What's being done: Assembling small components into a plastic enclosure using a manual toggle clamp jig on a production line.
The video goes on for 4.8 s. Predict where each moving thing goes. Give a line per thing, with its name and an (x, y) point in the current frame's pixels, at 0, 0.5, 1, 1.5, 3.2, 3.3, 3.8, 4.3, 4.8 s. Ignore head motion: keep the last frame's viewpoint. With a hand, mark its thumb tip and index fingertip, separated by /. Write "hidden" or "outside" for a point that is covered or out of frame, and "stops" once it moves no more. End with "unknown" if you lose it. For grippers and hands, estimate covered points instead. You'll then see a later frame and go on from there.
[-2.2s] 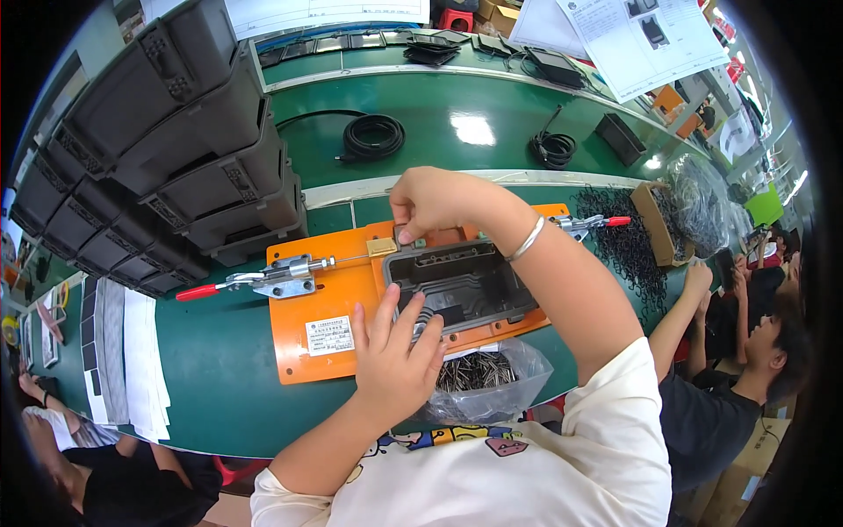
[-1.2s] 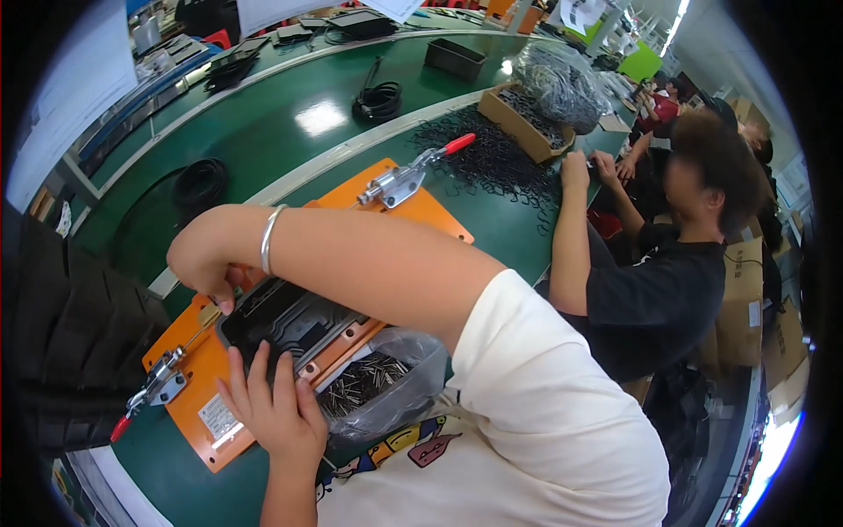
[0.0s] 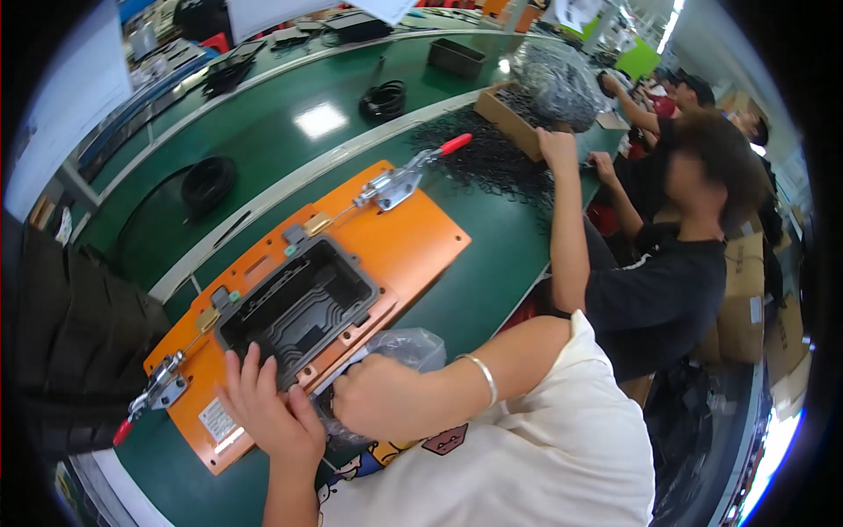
dark gray plastic enclosure: (298, 314) (298, 314) (298, 314) (298, 314) (298, 314) (298, 314) (298, 314) (298, 316) (274, 318)
red-handled toggle clamp: (153, 393) (153, 393) (153, 393) (153, 393) (174, 370) (165, 378) (140, 404) stops
small gray latch clip: (220, 298) (220, 298) (227, 295) (233, 293) (228, 300) (227, 298) (224, 298) (225, 298) (167, 301)
left hand: (291, 386)/(268, 361) (317, 378)/(292, 353) (321, 375)/(294, 352) (231, 429)/(202, 407) (136, 315)/(148, 342) (116, 321)/(134, 346) (109, 448)/(113, 449) (246, 352)/(222, 373) (202, 348)/(192, 374)
right hand: (368, 412)/(359, 401) (278, 343)/(277, 341) (237, 304)/(221, 293) (249, 295)/(239, 275) (235, 299)/(235, 281) (236, 299)/(237, 282) (235, 243)/(256, 221) (355, 269)/(382, 251) (335, 323)/(388, 305)

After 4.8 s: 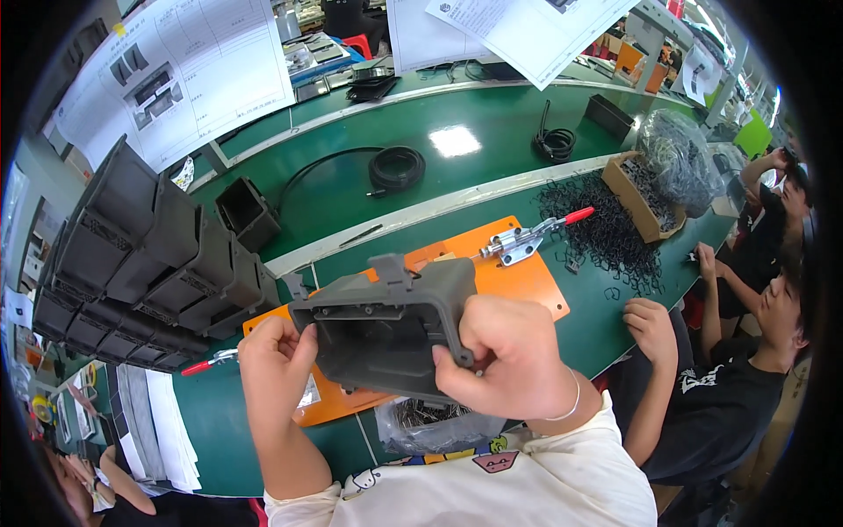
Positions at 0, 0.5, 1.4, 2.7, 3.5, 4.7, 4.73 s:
dark gray plastic enclosure: (389, 329) (445, 135) (478, 126) stops
dark gray plastic enclosure: (248, 213) (248, 213) (261, 210) (401, 343) (407, 325) stops
small gray latch clip: hidden hidden hidden (594, 276) (538, 293) (433, 256) (431, 256)
left hand: (310, 330)/(292, 347) (320, 360)/(289, 341) (329, 392)/(294, 348) (362, 400)/(327, 315) (395, 384)/(391, 356) (439, 365)/(419, 330) (440, 365)/(420, 330)
right hand: (440, 351)/(487, 351) (487, 120)/(499, 127) (295, 230)/(288, 221) (451, 314)/(441, 298) (542, 300)/(539, 283) (434, 242)/(428, 237) (432, 247)/(425, 241)

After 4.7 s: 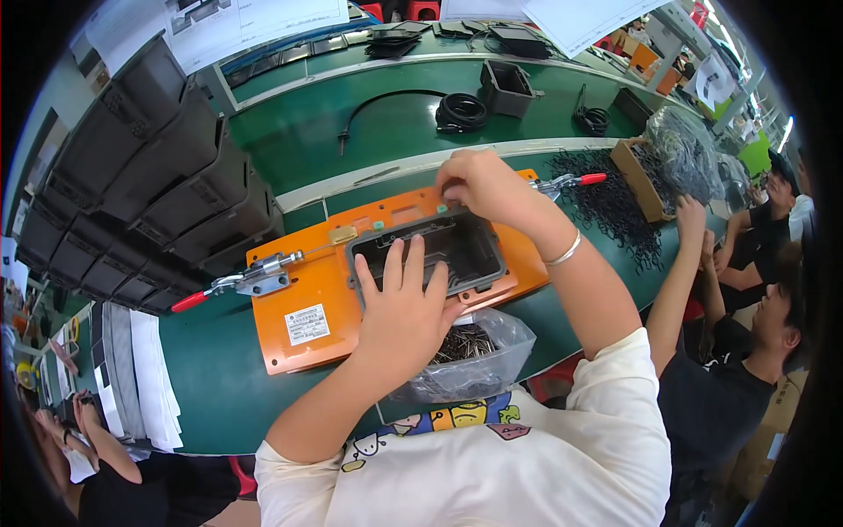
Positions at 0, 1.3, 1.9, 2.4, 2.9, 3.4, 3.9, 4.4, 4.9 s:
red-handled toggle clamp: (560, 184) (560, 184) (560, 184) (560, 184) (560, 184) (560, 184) (560, 184) (547, 186) (532, 191)
left hand: (455, 306)/(438, 269) (453, 315)/(434, 270) (452, 317)/(435, 272) (449, 315)/(433, 274) (451, 314)/(432, 275) (450, 313)/(433, 274) (463, 295)/(435, 243) (450, 221)/(428, 206) (446, 223)/(429, 210)
right hand: (453, 190)/(446, 182) (477, 359)/(474, 354) (482, 206)/(476, 193) (525, 216)/(530, 210) (518, 222)/(526, 222) (479, 197)/(482, 192) (607, 161)/(608, 174) (604, 99)/(604, 130) (507, 119)/(516, 147)

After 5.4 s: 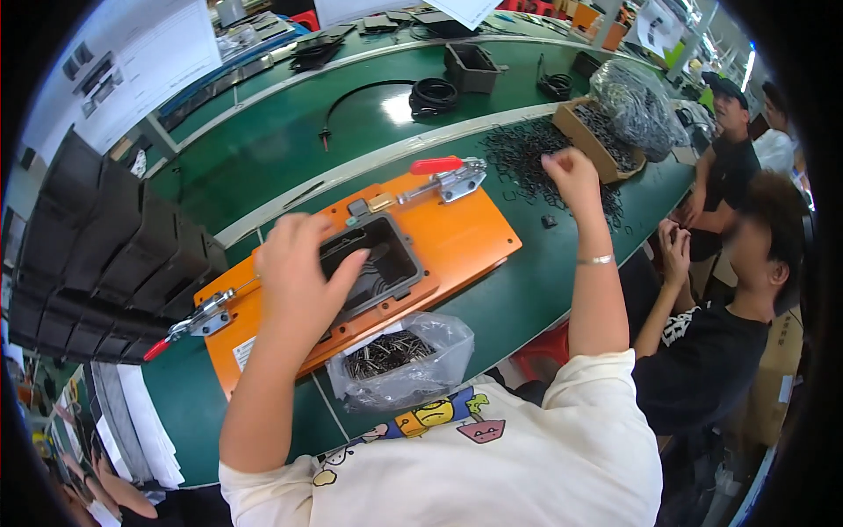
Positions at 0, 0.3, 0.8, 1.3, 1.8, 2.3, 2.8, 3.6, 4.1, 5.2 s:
small gray latch clip: (548, 221) (546, 217) (341, 348) (295, 347) (282, 240) (298, 247) (300, 244) (285, 252) stops
left hand: (356, 256)/(329, 228) (289, 325)/(267, 309) (366, 359)/(343, 358) (304, 359)/(284, 342) (327, 351)/(295, 319) (350, 348)/(322, 319) (349, 348)/(323, 319) (345, 347)/(320, 322) (350, 345)/(325, 320) (289, 325)/(278, 323)
right hand: (540, 159)/(552, 164) (542, 214)/(552, 212) (351, 350)/(337, 340) (316, 349)/(293, 333) (288, 236)/(285, 228) (295, 240)/(297, 234) (300, 250)/(301, 232) (399, 358)/(393, 351) (292, 264)/(293, 255) (293, 275)/(285, 272)

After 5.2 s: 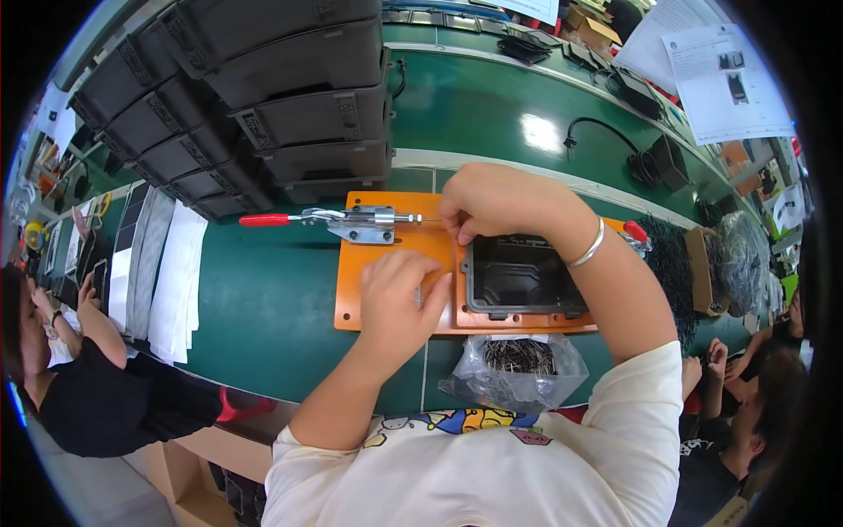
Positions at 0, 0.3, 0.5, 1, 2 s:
left hand: (444, 279)/(435, 270) (446, 279)/(438, 268) (444, 282)/(435, 271) (452, 281)/(443, 271) (406, 258)/(401, 254)
right hand: (469, 235)/(461, 228) (487, 233)/(485, 225) (543, 369)/(543, 363) (530, 349)/(531, 347) (491, 216)/(493, 200)

